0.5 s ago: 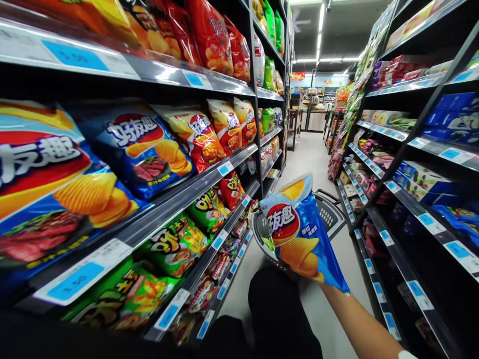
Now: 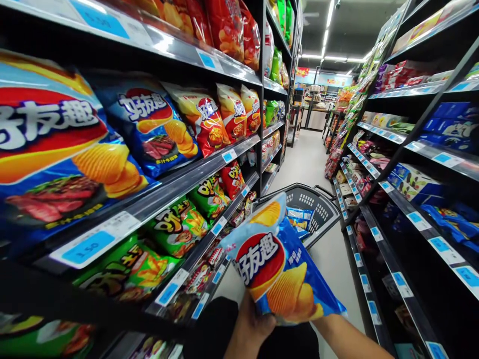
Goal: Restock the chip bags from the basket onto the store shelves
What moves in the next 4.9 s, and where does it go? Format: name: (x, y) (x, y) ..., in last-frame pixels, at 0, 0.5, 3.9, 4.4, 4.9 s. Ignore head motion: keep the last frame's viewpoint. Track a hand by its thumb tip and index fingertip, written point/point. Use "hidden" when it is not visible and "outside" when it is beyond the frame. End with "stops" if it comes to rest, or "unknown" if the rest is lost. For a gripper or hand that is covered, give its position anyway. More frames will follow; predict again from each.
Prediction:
left hand: (271, 310)/(265, 268) (269, 291)/(251, 263) unknown

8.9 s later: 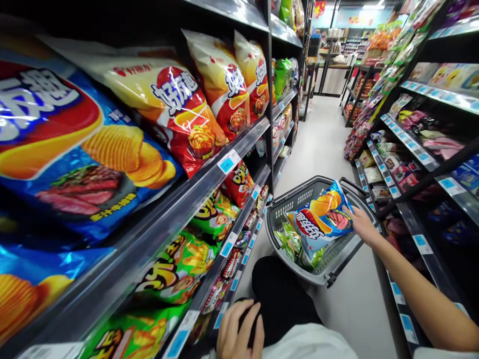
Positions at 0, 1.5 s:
blue chip bag: (322, 219) (262, 264)
left hand: (256, 310)/(263, 300) (266, 273)/(250, 259)
right hand: (340, 205)/(335, 212) (298, 292)/(288, 305)

